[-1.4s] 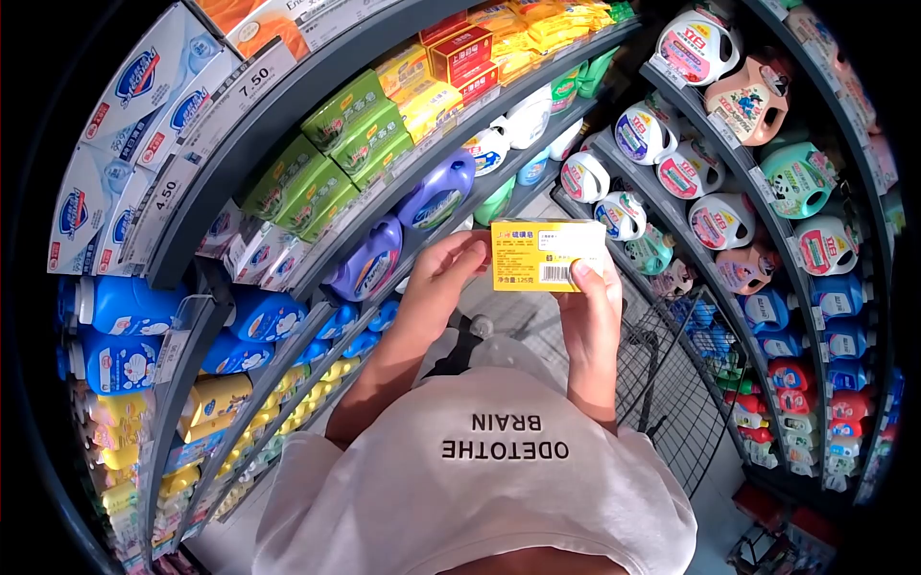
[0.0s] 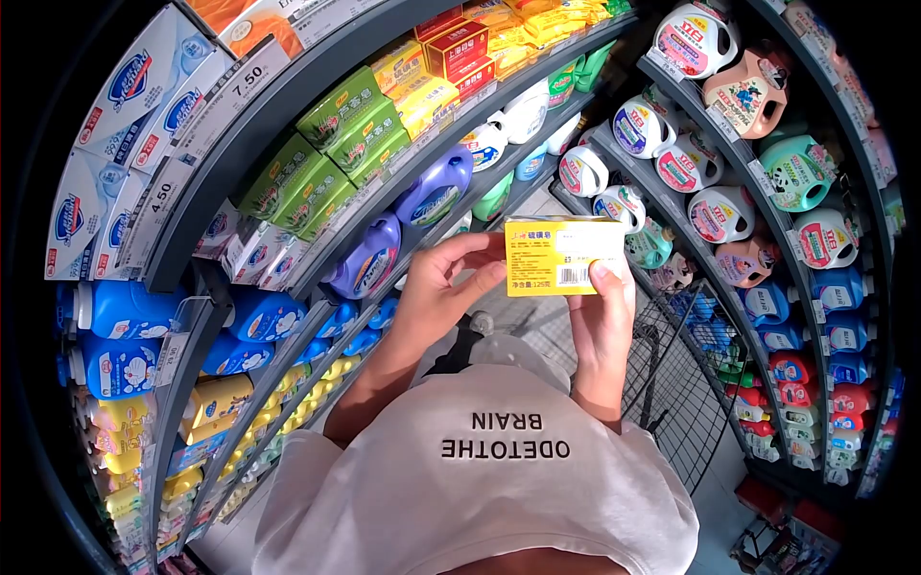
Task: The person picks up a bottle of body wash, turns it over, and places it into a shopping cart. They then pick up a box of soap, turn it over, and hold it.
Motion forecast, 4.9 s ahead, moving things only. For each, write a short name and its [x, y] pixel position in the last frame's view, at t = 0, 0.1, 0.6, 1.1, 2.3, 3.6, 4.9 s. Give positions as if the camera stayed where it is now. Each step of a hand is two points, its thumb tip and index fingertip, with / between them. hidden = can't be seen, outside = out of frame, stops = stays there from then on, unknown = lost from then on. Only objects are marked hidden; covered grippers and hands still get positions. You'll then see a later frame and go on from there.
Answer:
yellow sulfur soap box: [564, 257] [565, 257] [567, 254] [570, 252] [576, 252] [608, 261] [624, 439]
left hand: [502, 270]/[504, 241] [504, 270]/[503, 239] [504, 269]/[503, 235] [509, 267]/[506, 221] [506, 267]/[512, 216] [501, 289]/[505, 242] [518, 308]/[529, 282]
right hand: [599, 263]/[593, 231] [600, 263]/[595, 228] [594, 265]/[595, 226] [588, 265]/[593, 223] [572, 304]/[628, 210] [646, 274]/[596, 231] [693, 322]/[604, 256]

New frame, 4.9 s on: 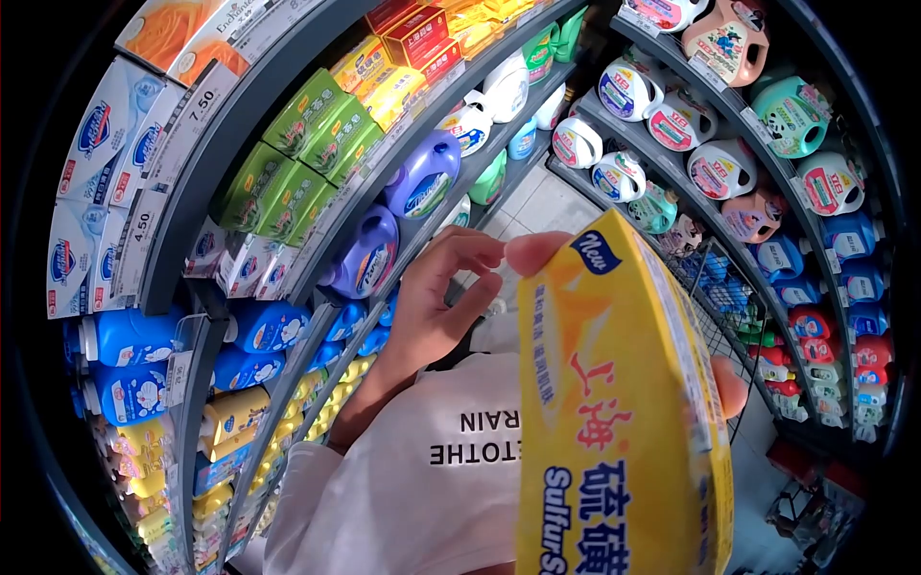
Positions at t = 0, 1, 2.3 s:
yellow sulfur soap box: [622, 417] [551, 236] [555, 233]
left hand: [495, 283]/[502, 254] [509, 287]/[508, 226] [503, 281]/[511, 233]
right hand: [686, 275]/[578, 214] [562, 282]/[607, 172] [554, 287]/[625, 172]

